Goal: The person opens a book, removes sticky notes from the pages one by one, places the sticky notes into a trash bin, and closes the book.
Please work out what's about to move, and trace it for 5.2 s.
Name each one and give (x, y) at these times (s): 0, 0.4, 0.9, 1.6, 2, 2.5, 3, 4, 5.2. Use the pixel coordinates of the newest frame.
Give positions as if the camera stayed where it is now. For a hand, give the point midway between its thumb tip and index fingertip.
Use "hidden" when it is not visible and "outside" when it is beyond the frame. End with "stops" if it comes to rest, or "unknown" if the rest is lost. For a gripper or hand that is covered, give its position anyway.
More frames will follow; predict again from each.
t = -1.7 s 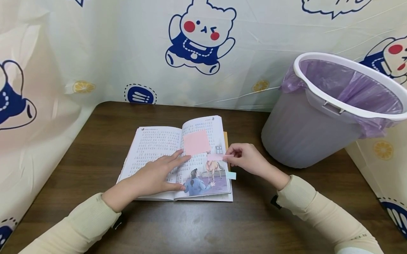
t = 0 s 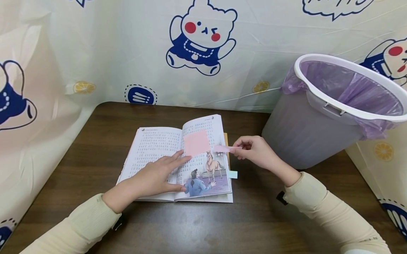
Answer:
narrow pink sticky strip: (224, 149) (227, 145) (230, 142) (241, 131) (249, 126) (265, 115) (282, 106) (341, 77) hidden
right hand: (227, 152) (229, 148) (233, 145) (244, 134) (251, 129) (268, 120) (285, 110) (345, 79) (355, 87)

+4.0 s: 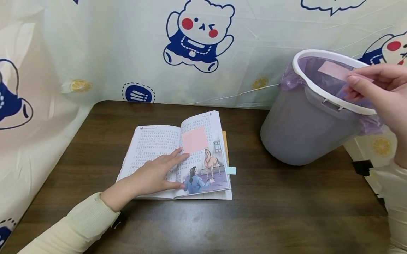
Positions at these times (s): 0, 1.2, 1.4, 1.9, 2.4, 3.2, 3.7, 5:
right hand: (343, 75) (354, 83) (355, 83) (353, 80) (341, 79) (250, 120) (214, 139) (198, 148)

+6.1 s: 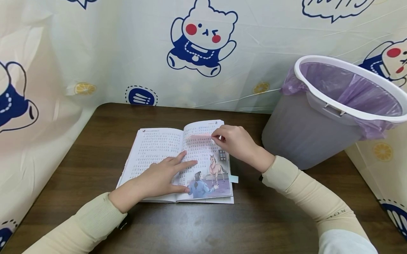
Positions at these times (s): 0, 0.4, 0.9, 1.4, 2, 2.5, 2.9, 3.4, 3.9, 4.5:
square pink sticky note: (200, 137) (204, 131) (210, 126) (218, 125) (229, 120) (240, 114) (248, 110) (263, 96) (295, 83) (338, 67)
right hand: (206, 139) (211, 134) (216, 131) (224, 129) (237, 127) (250, 121) (258, 116) (276, 106) (308, 95) (350, 77)

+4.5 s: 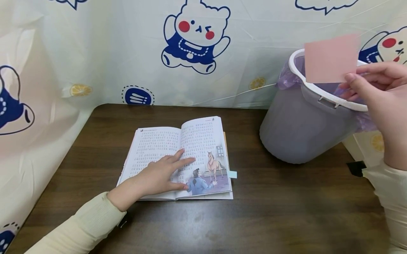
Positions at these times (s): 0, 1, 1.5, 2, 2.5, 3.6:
square pink sticky note: (331, 60) (345, 78) hidden hidden hidden hidden
right hand: (343, 70) (360, 78) (356, 81) (363, 73) (349, 76) (225, 169)

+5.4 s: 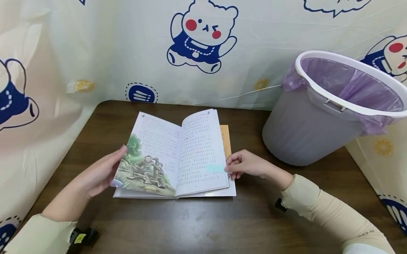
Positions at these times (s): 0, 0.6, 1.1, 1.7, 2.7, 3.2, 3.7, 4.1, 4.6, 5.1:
narrow light blue sticky strip: (217, 169) (215, 168) (215, 168) (219, 170) (222, 173) (223, 172) (233, 160) (240, 149) (255, 124) (273, 108)
left hand: (124, 152) (152, 159) (181, 175) (184, 179) stops
right hand: (220, 172) (218, 171) (219, 172) (223, 174) (227, 175) (228, 175) (238, 162) (245, 151) (264, 126) (285, 111)

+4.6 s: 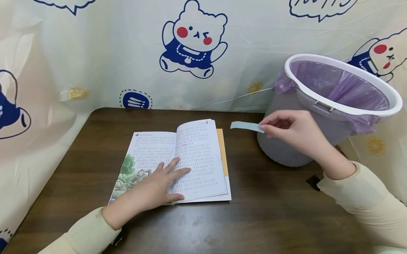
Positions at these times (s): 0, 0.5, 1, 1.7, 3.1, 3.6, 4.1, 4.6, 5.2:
narrow light blue sticky strip: (247, 126) (264, 111) (296, 91) (343, 73) hidden hidden hidden hidden hidden
left hand: (181, 184) (181, 184) (181, 184) (181, 184) (181, 184) (181, 184) (170, 177) unknown
right hand: (256, 128) (275, 113) (312, 94) (357, 76) (350, 85) (327, 93) (255, 144) (232, 164) (208, 163)

